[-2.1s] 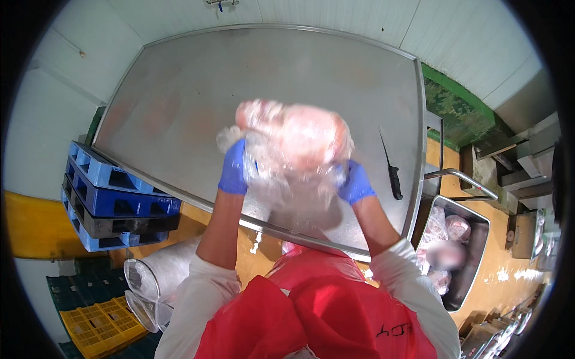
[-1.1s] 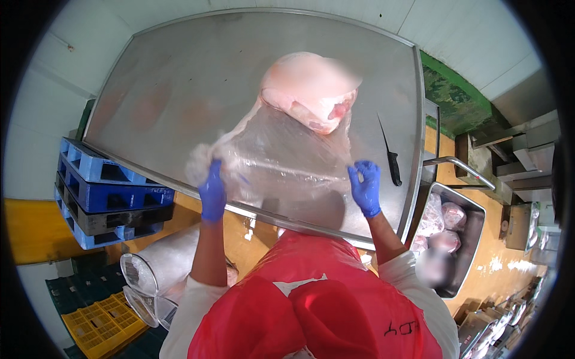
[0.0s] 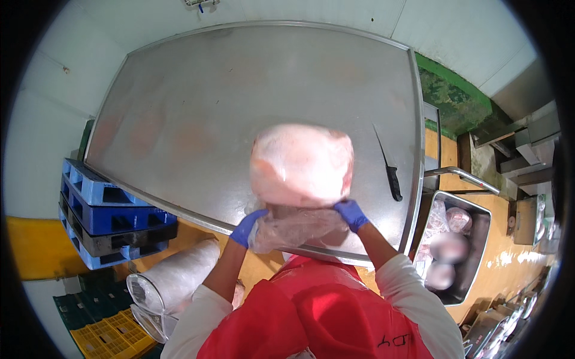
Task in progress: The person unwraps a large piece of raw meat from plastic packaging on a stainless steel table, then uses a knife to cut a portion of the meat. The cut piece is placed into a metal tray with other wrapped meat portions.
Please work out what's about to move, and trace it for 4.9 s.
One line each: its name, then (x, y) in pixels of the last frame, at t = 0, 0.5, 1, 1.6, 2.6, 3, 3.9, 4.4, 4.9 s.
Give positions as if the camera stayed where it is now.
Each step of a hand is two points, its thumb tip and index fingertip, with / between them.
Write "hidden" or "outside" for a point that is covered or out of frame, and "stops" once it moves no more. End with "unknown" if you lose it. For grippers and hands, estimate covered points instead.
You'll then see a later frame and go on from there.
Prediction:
large piece of raw meat: (302, 166) (294, 148) (296, 116) (299, 158) (317, 195) (305, 184) (309, 180) (318, 172) (308, 153)
clear plastic bag: (296, 224) (293, 196) (286, 202) (257, 208) (315, 213) (306, 214) (305, 214) (297, 202) (294, 188)
left hand: (266, 210)/(277, 213) (247, 179)/(263, 175) (224, 226)/(224, 226) (203, 200)/(197, 189) (259, 167)/(251, 160) (262, 215)/(261, 205) (271, 216)/(275, 216) (245, 203)/(253, 201) (238, 165)/(245, 161)
right hand: (334, 204)/(333, 204) (361, 164)/(357, 167) (351, 222)/(351, 226) (326, 143)/(333, 136) (411, 186)/(409, 186) (355, 219)/(357, 210) (366, 218)/(359, 212) (358, 196)/(350, 187) (359, 170)/(349, 168)

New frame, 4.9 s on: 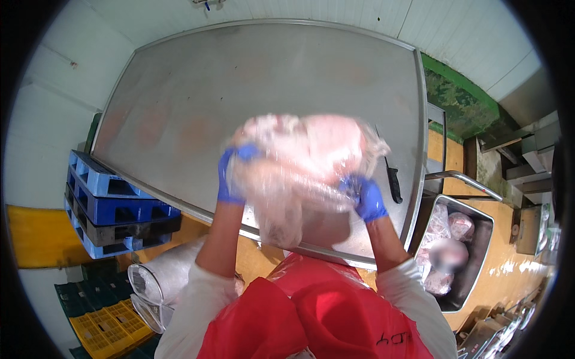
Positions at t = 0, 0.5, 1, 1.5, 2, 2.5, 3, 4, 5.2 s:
large piece of raw meat: (307, 150) (287, 105) (287, 107) (290, 115) (287, 161) (302, 149) (292, 170) (291, 166) (288, 173)
clear plastic bag: (292, 184) (289, 184) (300, 179) (298, 191) (279, 212) (271, 176) (263, 181) (261, 186) (286, 211)
left hand: (237, 160)/(245, 157) (245, 209)/(251, 210) (303, 162)/(313, 172) (294, 176)/(295, 180) (257, 188)/(263, 187) (267, 157)/(274, 150) (255, 166)/(260, 159) (276, 182)/(247, 154) (302, 209)/(299, 203)
right hand: (357, 168)/(348, 165) (324, 223)/(326, 226) (305, 244)/(307, 242) (316, 225)/(317, 211) (333, 191)/(336, 188) (378, 145)/(378, 143) (295, 146)/(301, 125) (283, 196)/(286, 192) (294, 229)/(291, 194)

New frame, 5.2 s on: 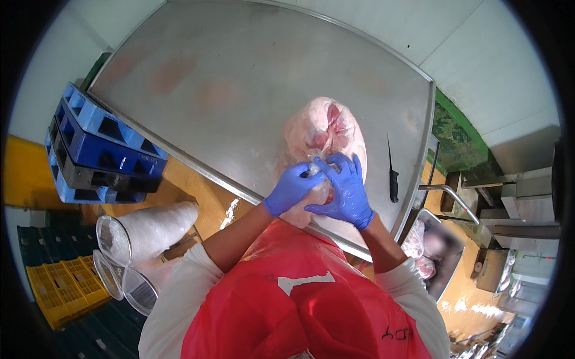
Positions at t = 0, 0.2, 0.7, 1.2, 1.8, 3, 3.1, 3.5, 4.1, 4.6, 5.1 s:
large piece of raw meat: (325, 144) (332, 145) (342, 143) (352, 149) (350, 156) (333, 168) (338, 168) (339, 164) (347, 161) (357, 169) (351, 177)
clear plastic bag: (310, 180) (320, 180) (334, 168) (344, 175) (322, 176) (300, 168) (306, 166) (310, 183) (313, 174) (346, 148) (348, 153)
left hand: (324, 182)/(320, 177) (336, 180)/(332, 172) (268, 131)/(260, 128) (288, 206)/(285, 204) (340, 246)/(337, 244) (330, 172)/(328, 154) (315, 175)/(311, 161) (317, 202)/(312, 189) (310, 181)/(312, 163) (341, 156)/(344, 133) (338, 185)/(336, 140)
right hand: (315, 197)/(325, 162) (331, 191)/(340, 171) (378, 172)/(387, 157) (394, 155)/(402, 154) (346, 189)/(367, 178) (306, 206)/(309, 191) (310, 207)/(318, 186) (314, 195)/(321, 183) (321, 184)/(330, 171) (351, 157)/(349, 155) (364, 151)/(357, 147)

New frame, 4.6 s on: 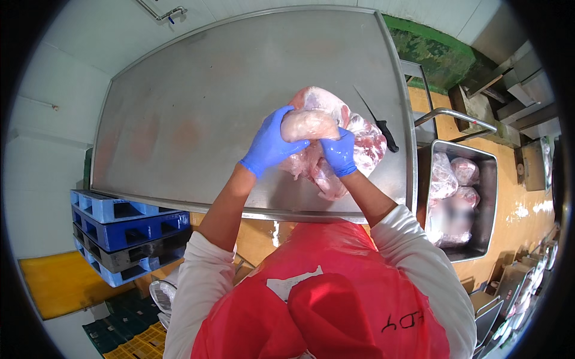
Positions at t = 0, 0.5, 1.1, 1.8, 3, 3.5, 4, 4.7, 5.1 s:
clear plastic bag: (309, 128) (318, 129) (285, 132) (297, 108) (304, 102) (307, 108) (299, 106) (296, 110) (299, 114)
black-handled knife: (378, 120) (378, 120) (378, 120) (372, 116) (386, 156) (369, 142) (389, 175) (389, 185) (364, 161)
left hand: (306, 139)/(297, 116) (322, 165)/(299, 125) (302, 141)/(291, 123) (310, 118)/(297, 108) (312, 117)/(302, 108) (314, 121)/(301, 113) (310, 119)/(297, 112) (306, 123)/(292, 118) (308, 125)/(291, 117)
right hand: (320, 133)/(319, 132) (334, 119)/(327, 118) (284, 150)/(293, 146) (371, 129)/(378, 119) (414, 177)/(408, 159) (397, 150)/(388, 140) (407, 201)/(401, 181) (412, 215)/(407, 193) (394, 179)/(384, 162)

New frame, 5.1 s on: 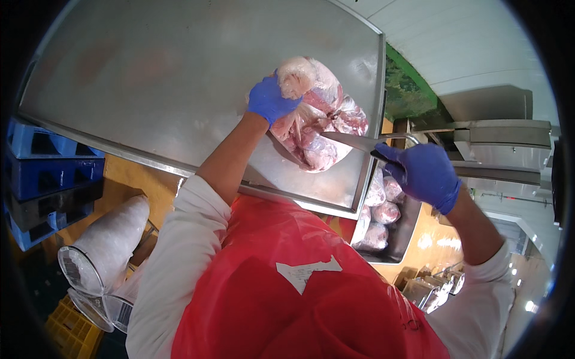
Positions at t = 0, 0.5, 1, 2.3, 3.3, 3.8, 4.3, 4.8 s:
clear plastic bag: (295, 81) (297, 81) (295, 75) (291, 83) (292, 75) (288, 76) (293, 69) (282, 73)
black-handled knife: (368, 144) (358, 146) (339, 166) (370, 145) (381, 157) (378, 133) (369, 151) (343, 144)
left hand: (301, 94)/(283, 81) (299, 95)/(284, 78) (298, 89)/(285, 82) (296, 94)/(282, 86) (297, 87)/(286, 82) (296, 87)/(282, 80) (299, 79)/(288, 74) (290, 85)/(280, 78)
right hand: (393, 168)/(385, 151) (378, 170)/(369, 149) (342, 187)/(343, 171) (393, 164)/(386, 148) (402, 187)/(399, 165) (406, 151)/(395, 134) (387, 175)/(381, 155) (342, 177)/(351, 159)

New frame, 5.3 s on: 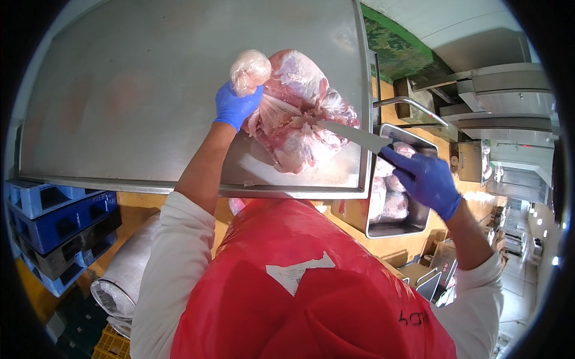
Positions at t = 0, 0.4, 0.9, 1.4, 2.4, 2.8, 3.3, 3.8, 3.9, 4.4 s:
clear plastic bag: (250, 74) (249, 78) (267, 71) (265, 59) (250, 77) (241, 87) (227, 85) (228, 88) (232, 88) (231, 97)
black-handled knife: (371, 143) (366, 118) (358, 146) (344, 156) (365, 134) (358, 143) (349, 143) (376, 165) (376, 160) (364, 151)
left hand: (260, 84)/(249, 80) (261, 86)/(249, 84) (275, 81)/(264, 77) (274, 71)/(259, 73) (258, 89)/(248, 85) (251, 97)/(240, 92) (237, 95)/(228, 86) (239, 99)/(230, 92) (242, 101)/(232, 95) (238, 110)/(231, 104)
right hand: (399, 170)/(388, 150) (406, 134)/(388, 117) (383, 167)/(372, 149) (357, 178)/(354, 164) (390, 155)/(376, 137) (376, 171)/(366, 151) (357, 169)/(356, 150) (398, 193)/(393, 174) (399, 187)/(392, 170) (385, 173)/(372, 155)

